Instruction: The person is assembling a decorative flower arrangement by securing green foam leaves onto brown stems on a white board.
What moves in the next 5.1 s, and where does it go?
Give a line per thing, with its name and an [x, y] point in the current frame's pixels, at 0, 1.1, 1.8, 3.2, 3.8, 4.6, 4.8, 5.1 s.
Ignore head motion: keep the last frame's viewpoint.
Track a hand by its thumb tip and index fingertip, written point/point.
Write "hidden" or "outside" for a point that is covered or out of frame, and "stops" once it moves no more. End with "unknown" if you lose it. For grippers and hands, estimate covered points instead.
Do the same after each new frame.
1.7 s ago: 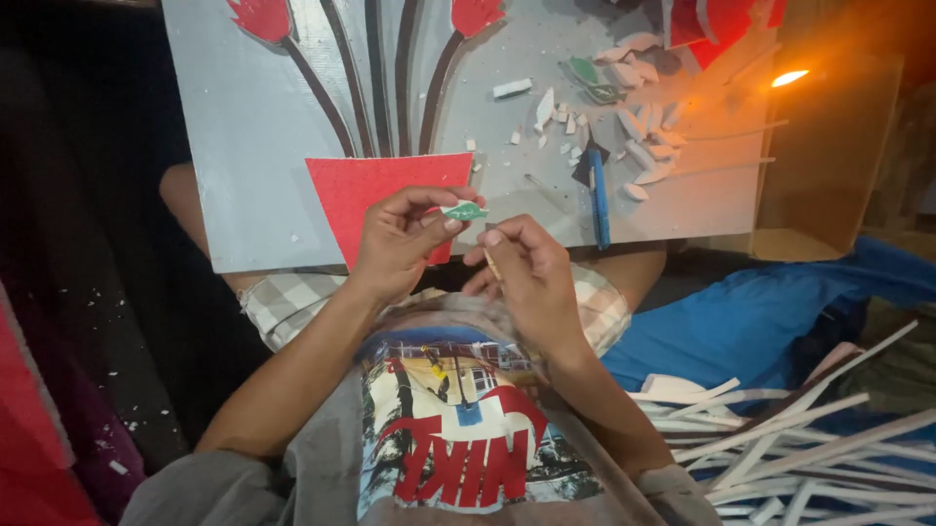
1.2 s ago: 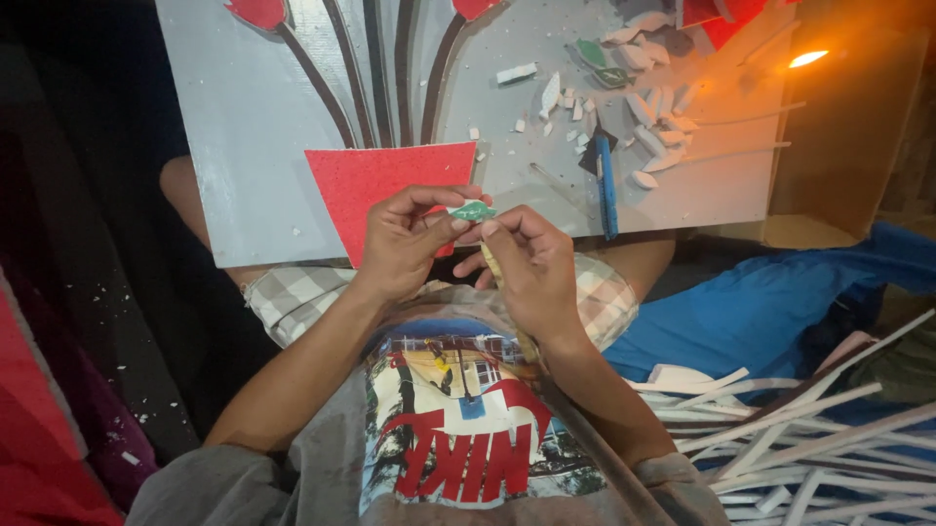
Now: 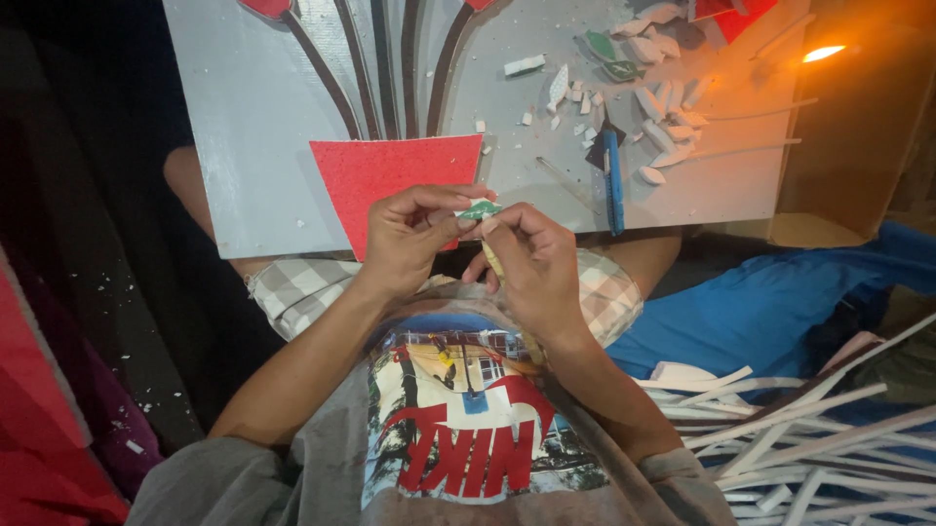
green and white foam leaf: [480, 210] [465, 197] [432, 159] outside [445, 14] [464, 135] [466, 125] [460, 85]
wooden-handled carving tool: [493, 260] [532, 229] [555, 197] [597, 121] stops
blue utility knife: [614, 178] [614, 178] [614, 178] [628, 154] [552, 153] [554, 119] [545, 128] [515, 179]
left hand: [470, 219]/[466, 200] [453, 202]/[454, 163] [436, 166]/[426, 140] [422, 8]/outside [439, 30]/outside [458, 139]/[454, 119] [461, 135]/[462, 112] [452, 97]/[457, 76]
right hand: [492, 222]/[479, 236] [528, 216]/[520, 219] [464, 172]/[468, 161] [626, 180]/[637, 163] [551, 178]/[557, 154] [557, 151]/[559, 133] [550, 157]/[555, 136] [518, 196]/[521, 170]

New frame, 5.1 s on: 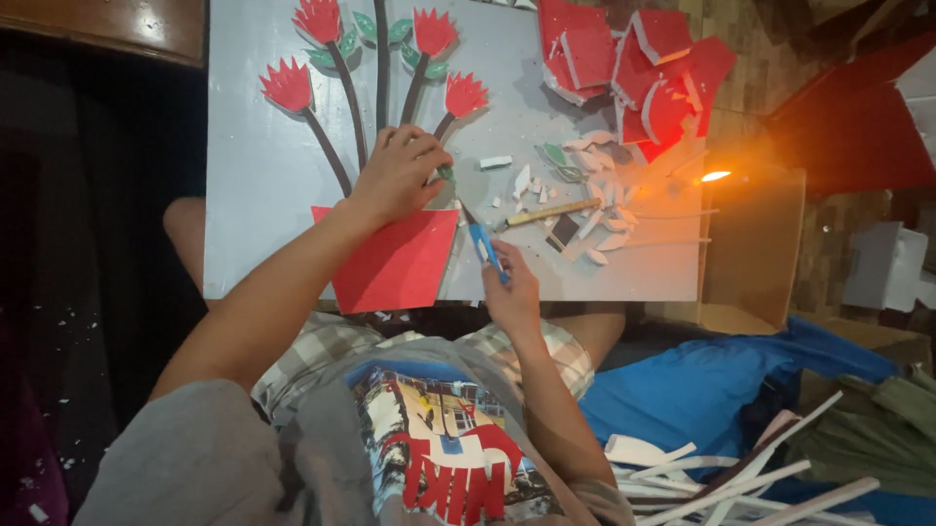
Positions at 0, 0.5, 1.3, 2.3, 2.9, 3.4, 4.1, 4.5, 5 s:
green and white foam leaf: [446, 174] [451, 185] [457, 190] hidden hidden hidden [454, 192] [457, 183] [430, 119]
left hand: [439, 183]/[444, 167] [445, 191]/[450, 175] [447, 196]/[453, 189] [450, 194]/[458, 189] [449, 192]/[458, 192] [448, 193]/[457, 193] [446, 193]/[457, 186] [449, 193]/[455, 180] [414, 123]/[428, 114]
right hand: [488, 265]/[491, 244] [504, 263]/[506, 245] [484, 258]/[488, 229] [475, 262]/[482, 230] [477, 263]/[482, 229] [476, 260]/[480, 227] [485, 281]/[488, 252] [486, 269]/[493, 239] [487, 264]/[488, 238]

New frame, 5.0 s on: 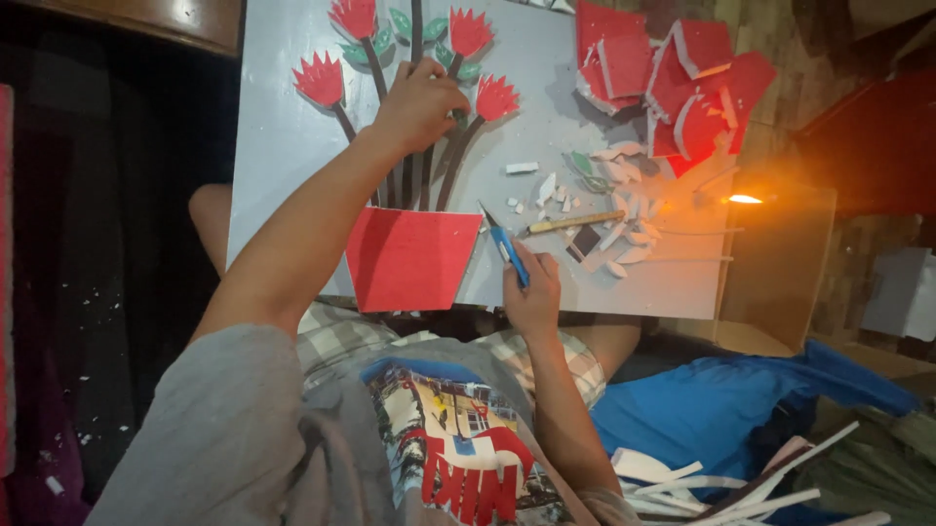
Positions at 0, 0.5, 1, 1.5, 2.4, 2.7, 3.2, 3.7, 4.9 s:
green and white foam leaf: [521, 168] [521, 168] [521, 168] [503, 167] [472, 165] [485, 161] [496, 146] [504, 177] [476, 228]
wooden-handled carving tool: [573, 221] [573, 221] [573, 221] [573, 221] [573, 221] [573, 221] [573, 221] [573, 221] [561, 290]
blue utility knife: [507, 253] [506, 250] [511, 253] [544, 262] [503, 250] [511, 248] [519, 252] [523, 263] [518, 255]
left hand: [446, 120]/[460, 112] [449, 119]/[466, 112] [449, 121]/[467, 111] [519, 177]/[524, 169] [481, 169]/[469, 150] [488, 166]/[474, 146] [499, 150]/[480, 142] [501, 190]/[495, 174] [463, 236]/[455, 234]
right hand: [510, 268]/[513, 241] [508, 266]/[511, 241] [511, 268]/[514, 243] [540, 277]/[549, 261] [519, 266]/[529, 243] [513, 266]/[525, 242] [512, 269]/[528, 246] [514, 281]/[529, 256] [573, 264]/[581, 243]

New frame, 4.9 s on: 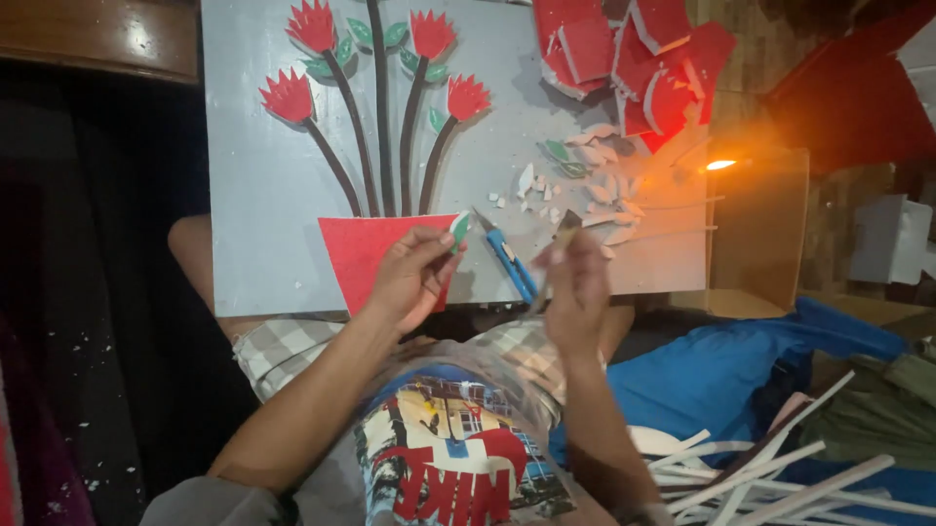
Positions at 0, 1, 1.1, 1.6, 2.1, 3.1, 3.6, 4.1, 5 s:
green and white foam leaf: [459, 229] [474, 260] [473, 260] [474, 264] [472, 265] stops
wooden-handled carving tool: [550, 281] [501, 353] [500, 353] [506, 355] [512, 358] [515, 360] [511, 366] stops
left hand: [447, 239]/[439, 237] [466, 274]/[465, 243] [466, 274]/[465, 243] [465, 276]/[466, 245] [465, 276]/[468, 243] [465, 279]/[466, 244] stops
right hand: [558, 254]/[563, 233] [490, 296]/[484, 270] [490, 298]/[484, 271] [490, 300]/[484, 274] [493, 299]/[482, 276] [493, 297]/[484, 273] [486, 307]/[481, 276] [491, 313]/[483, 278] [489, 305]/[486, 267]

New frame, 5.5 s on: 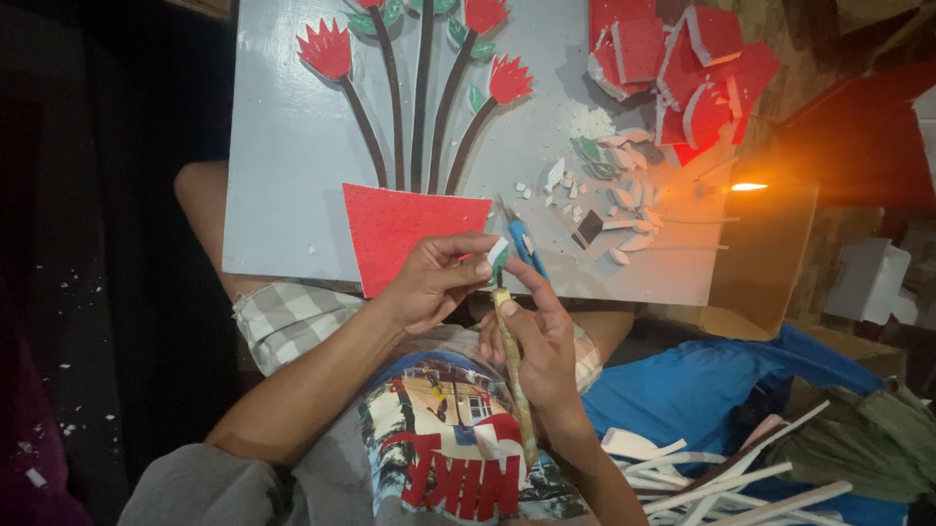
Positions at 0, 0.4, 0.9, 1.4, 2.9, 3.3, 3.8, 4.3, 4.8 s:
wooden-handled carving tool: [516, 371] [526, 375] [525, 361] [526, 360] [534, 363] [532, 365] stops
right hand: [508, 307]/[509, 259] [524, 316]/[521, 275] [529, 288]/[516, 258] [526, 289]/[517, 258] [536, 286]/[516, 263] [534, 289]/[514, 266] [530, 291]/[514, 265] [524, 297]/[511, 263] [534, 294]/[514, 264]

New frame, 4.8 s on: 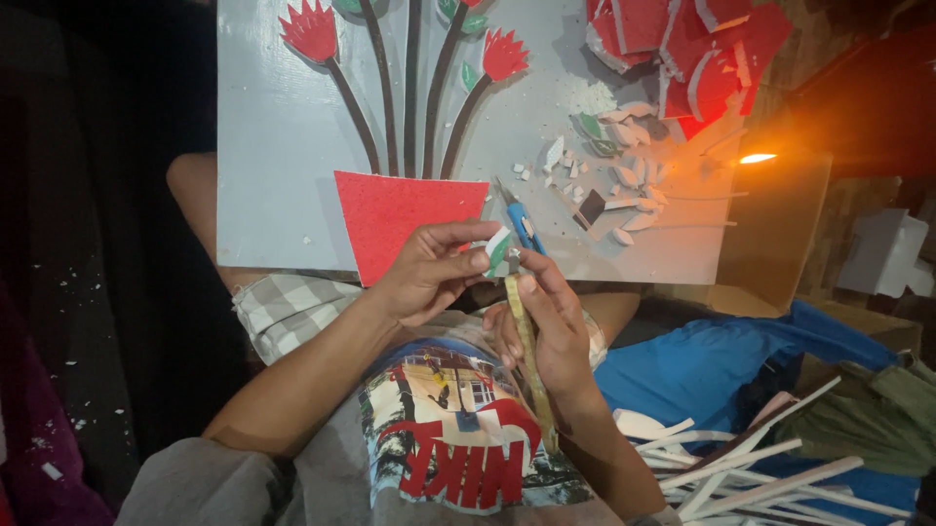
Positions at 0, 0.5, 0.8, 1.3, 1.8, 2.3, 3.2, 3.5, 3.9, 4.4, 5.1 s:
green and white foam leaf: [499, 248] [500, 255] [501, 256] [499, 251] [500, 253] [500, 255] [499, 251] [498, 251] [496, 250] [472, 216] [450, 197]
wooden-handled carving tool: [531, 359] [530, 359] [528, 359] [531, 365] [529, 364] [527, 367] [531, 368] [524, 363] [520, 363] [561, 234] [580, 259]
left hand: [483, 261]/[493, 226] [485, 265]/[496, 229] [490, 267]/[498, 229] [484, 262]/[494, 227] [486, 263]/[497, 228] [487, 265]/[497, 229] [484, 262]/[495, 227] [489, 264]/[496, 228] [487, 263]/[493, 228] [461, 229]/[465, 190] [436, 205]/[445, 173]
right hand: [530, 281]/[510, 250] [529, 279]/[512, 255] [526, 281]/[511, 254] [527, 288]/[510, 253] [526, 285]/[511, 252] [520, 291]/[510, 254] [527, 290]/[515, 248] [522, 284]/[513, 244] [519, 285]/[512, 244] [545, 226]/[559, 216] [514, 237]/[530, 212]

